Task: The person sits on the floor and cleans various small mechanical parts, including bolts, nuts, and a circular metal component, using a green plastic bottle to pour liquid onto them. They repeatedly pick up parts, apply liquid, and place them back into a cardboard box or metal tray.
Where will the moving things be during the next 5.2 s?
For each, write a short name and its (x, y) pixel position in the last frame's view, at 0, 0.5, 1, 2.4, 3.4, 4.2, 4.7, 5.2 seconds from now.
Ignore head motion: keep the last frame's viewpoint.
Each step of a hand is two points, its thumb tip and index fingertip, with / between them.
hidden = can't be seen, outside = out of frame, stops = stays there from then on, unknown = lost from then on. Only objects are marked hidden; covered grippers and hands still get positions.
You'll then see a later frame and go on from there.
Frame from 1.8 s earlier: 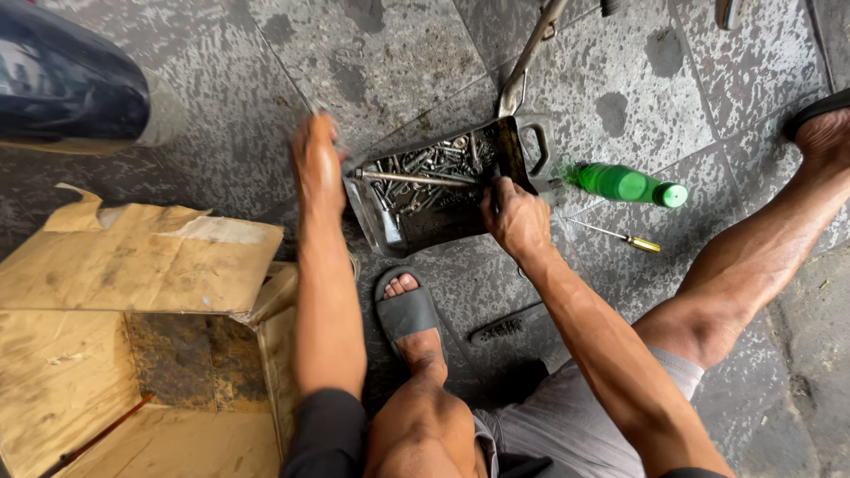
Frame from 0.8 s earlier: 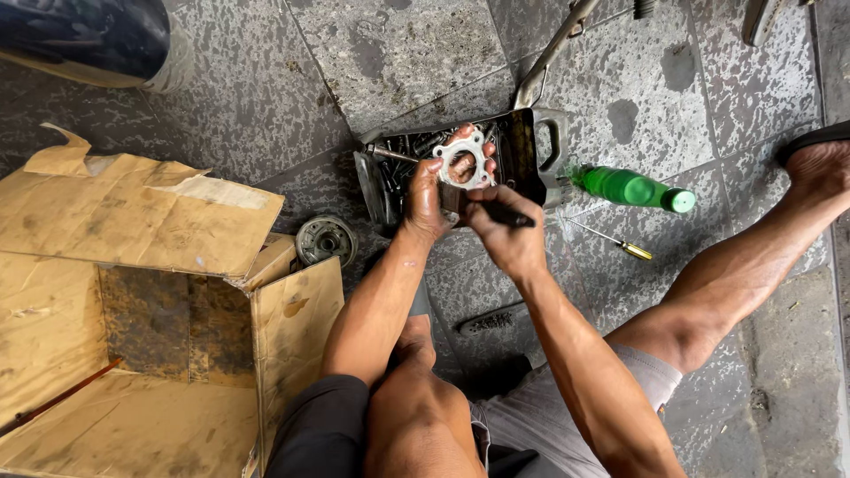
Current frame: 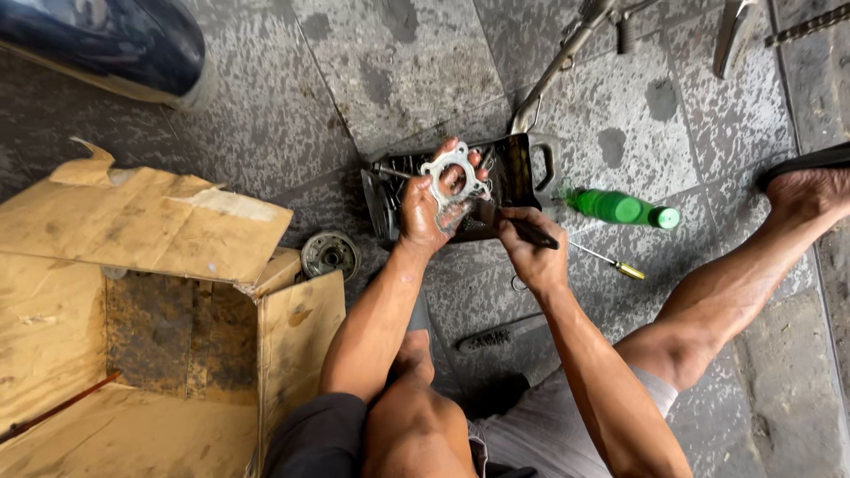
metal cylinder gasket: (453, 185) (459, 183) (462, 204) (450, 196) (455, 185) (452, 191) (455, 203) (433, 189)
black-handled brush: (515, 226) (495, 222) (507, 198) (522, 205) (488, 236) (512, 214) (497, 217) (527, 217)
left hand: (430, 174)/(456, 139) (445, 183)/(466, 149) (440, 179)/(477, 174) (453, 170)/(465, 179) (431, 169)/(479, 157) (428, 177)/(475, 174) (433, 179)/(471, 190) (424, 168)/(443, 166)
right hand: (500, 228)/(500, 217) (495, 212)/(493, 202) (505, 192)/(499, 179) (510, 203)/(508, 190) (471, 232)/(469, 221) (502, 211)/(496, 198) (480, 219)/(476, 203) (523, 218)/(532, 207)

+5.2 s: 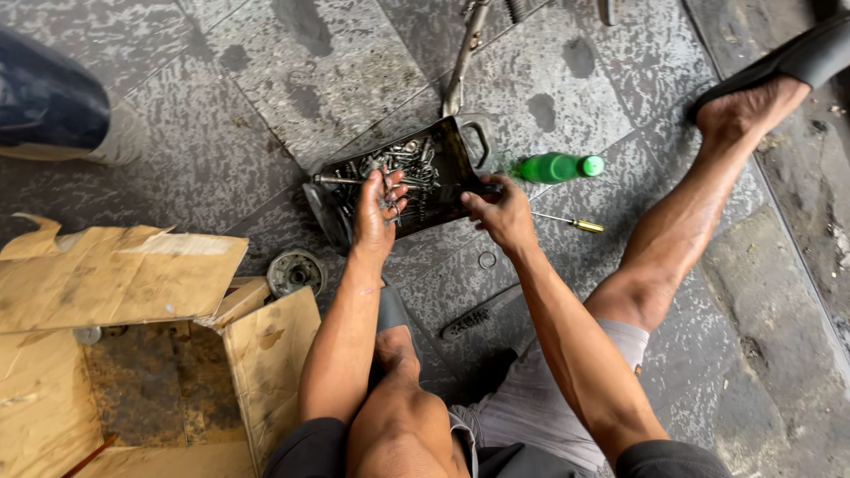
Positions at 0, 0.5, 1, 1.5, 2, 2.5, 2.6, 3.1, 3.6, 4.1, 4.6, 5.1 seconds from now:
metal cylinder gasket: (386, 190) (393, 190) (413, 184) (413, 182) (417, 187) (408, 184) (407, 182) (400, 180) (397, 174) (410, 194) (400, 191) (399, 188)
green plastic bottle: (555, 167) (554, 168) (520, 219) (508, 223) (519, 197) (535, 197) (535, 199) (547, 211) (548, 221) (502, 224) (521, 242) (522, 258)
left hand: (371, 171)/(391, 166) (359, 169)/(411, 156) (385, 164)/(429, 155) (390, 170)/(420, 143) (394, 171)/(426, 148) (385, 172)/(421, 150) (387, 173)/(418, 150) (383, 176)/(414, 146) (370, 159)/(393, 157) (409, 170)/(428, 180) (412, 163)/(426, 179) (408, 163)/(421, 181)
right hand: (477, 198)/(485, 186) (564, 146)/(520, 157) (525, 233)/(545, 194) (493, 249)/(532, 198) (502, 222)/(546, 169) (516, 219)/(555, 168) (519, 224)/(555, 173) (531, 229)/(568, 184) (557, 241)/(585, 194) (495, 250)/(528, 195) (505, 278)/(551, 215) (504, 294)/(541, 232)

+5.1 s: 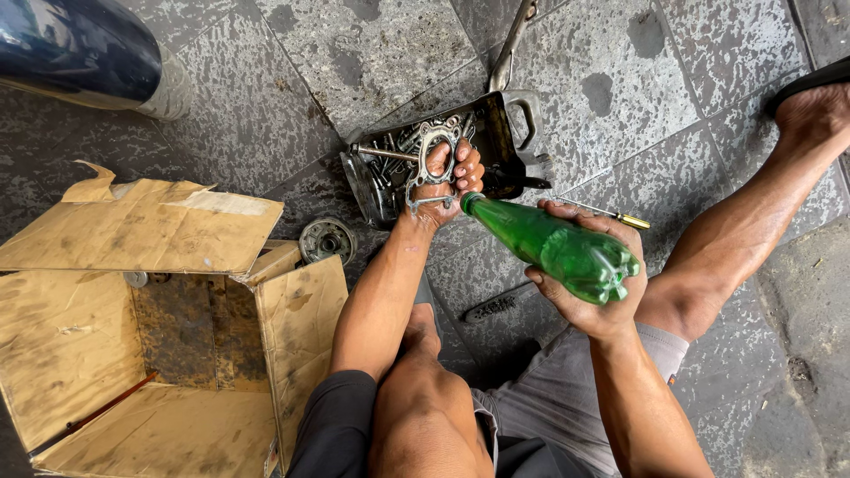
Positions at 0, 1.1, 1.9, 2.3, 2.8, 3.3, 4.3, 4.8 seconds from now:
metal cylinder gasket: (436, 165) (438, 175) (413, 162) (383, 184) (258, 322) hidden hidden hidden
black-handled brush: (518, 181) (518, 181) (518, 181) (518, 181) (518, 181) (518, 181) (518, 181) (543, 188)
green plastic bottle: (558, 247) (578, 209) (632, 161) stops
left hand: (447, 139)/(458, 159) (453, 148)/(461, 166) (425, 150)/(419, 148) (390, 181)/(387, 187) (255, 335)/(251, 336) (265, 231)/(262, 221) (372, 184)/(371, 176) (506, 132)/(504, 118)
right hand: (533, 283)/(582, 222) (562, 230)/(618, 179) (649, 138)/(593, 151) (662, 176)/(607, 183) (621, 185)/(584, 206) (623, 203)/(591, 224) (553, 182)/(579, 168) (535, 184)/(536, 178)

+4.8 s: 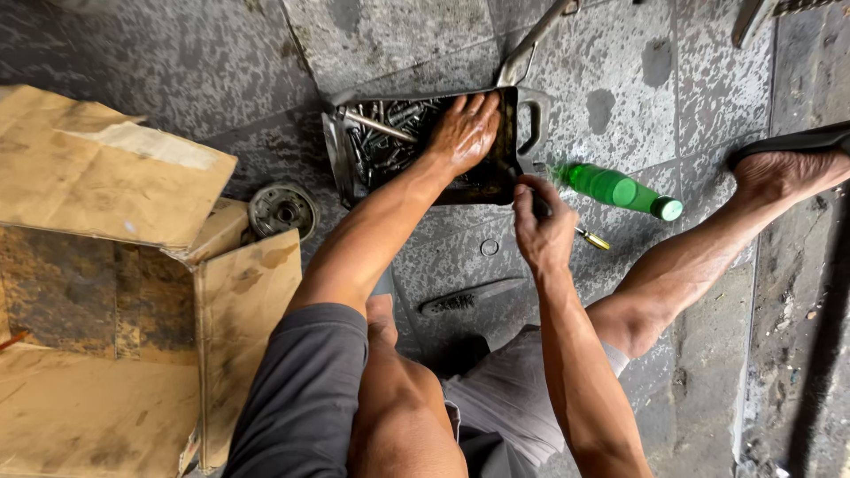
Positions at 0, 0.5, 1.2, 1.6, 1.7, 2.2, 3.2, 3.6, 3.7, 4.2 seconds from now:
black-handled brush: (534, 199) (513, 184) (514, 124) (520, 115) (520, 115) (491, 137) (427, 152) (437, 165) (448, 182) (509, 97)
long metal shaft: (381, 127) (381, 127) (425, 162) (359, 160) (346, 161) (322, 172) (329, 176) (348, 172) (347, 165) (338, 160)
left hand: (497, 123)/(497, 107) (440, 135)/(441, 130) (388, 145)/(390, 131) (334, 188)/(327, 179) (324, 194)/(314, 191) (334, 190)/(322, 190) (363, 180)/(350, 169) (387, 168)/(377, 157) (386, 160)/(379, 151) (379, 155)/(376, 151)
right hand: (520, 189)/(520, 181) (506, 175)/(509, 169) (543, 136)/(557, 117) (535, 141)/(576, 126) (538, 130)/(582, 116) (481, 148)/(485, 138) (431, 165)/(430, 150) (449, 175)/(447, 161) (457, 183)/(455, 170) (541, 121)/(569, 93)

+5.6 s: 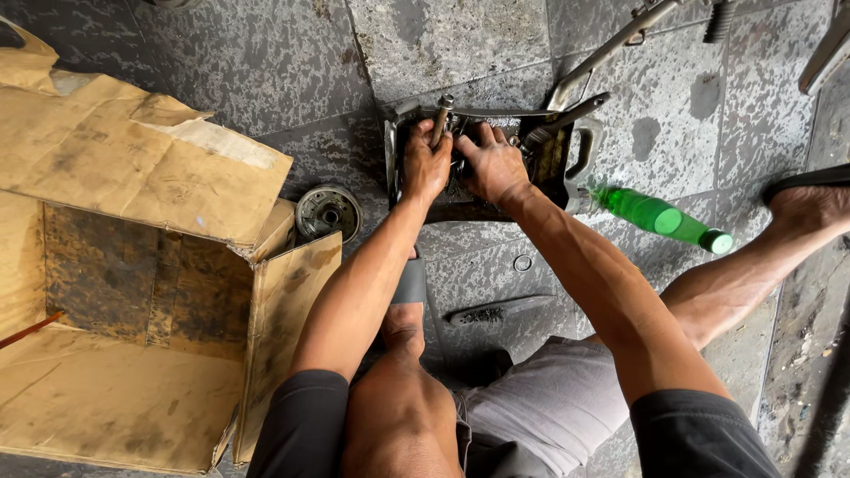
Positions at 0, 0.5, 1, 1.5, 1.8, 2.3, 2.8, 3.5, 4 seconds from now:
green plastic bottle: (659, 218) (659, 218) (659, 218) (659, 218) (659, 218) (659, 218) (659, 218) (662, 222) (685, 298)
long metal shaft: (440, 122) (415, 124) (421, 134) (418, 139) (449, 179) (446, 184) (447, 183) (471, 179) (481, 180)
handful of bolts and springs: (460, 149) (467, 157) (468, 161) (461, 156) (455, 174) (450, 177) (461, 171) (482, 171) (477, 170)
left hand: (452, 126)/(444, 121) (448, 123)/(469, 128) (445, 132)/(477, 133) (442, 139)/(466, 145) (433, 144)/(460, 144) (430, 147)/(455, 150) (429, 141)/(455, 147) (451, 139)/(476, 143) (451, 135)/(476, 139)
right hand: (463, 179)/(453, 132) (452, 176)/(458, 146) (442, 152)/(471, 135) (446, 141)/(469, 121) (528, 146)/(527, 128) (518, 181)/(521, 144) (570, 227)/(566, 219) (695, 219)/(672, 201) (666, 293)/(712, 259)

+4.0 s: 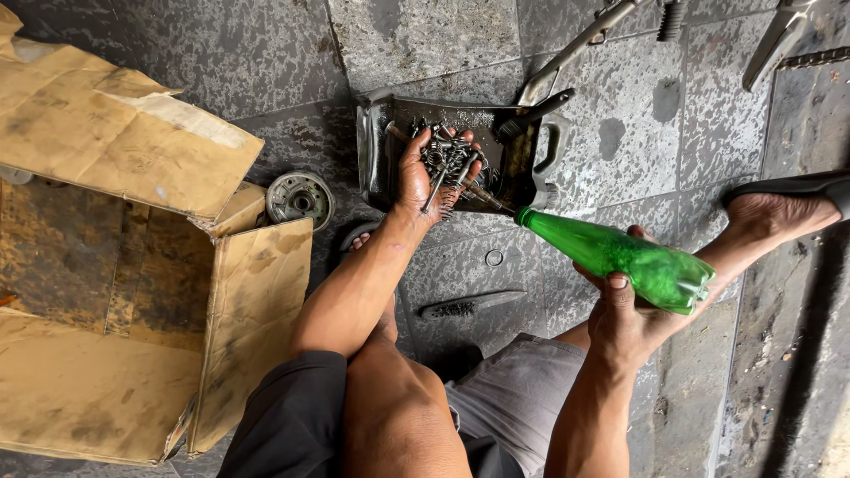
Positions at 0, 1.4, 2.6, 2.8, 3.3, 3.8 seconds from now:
green plastic bottle: (624, 260) (577, 232) (583, 276) (584, 250) (554, 175) (560, 180)
long metal shaft: (454, 174) (460, 182) (459, 178) (461, 178) (487, 217) (484, 215)
handful of bolts and springs: (446, 158) (464, 175) (460, 166) (467, 171) (483, 193) (482, 194)
left hand: (426, 129)/(450, 134) (454, 146)/(473, 152) (443, 134)/(468, 138) (451, 137)/(474, 145) (470, 151)/(491, 155) (470, 150)/(490, 154)
right hand: (623, 278)/(667, 247) (550, 262)/(622, 215) (562, 305)/(623, 249) (560, 280)/(627, 227) (520, 212)/(591, 157) (528, 214)/(600, 159)

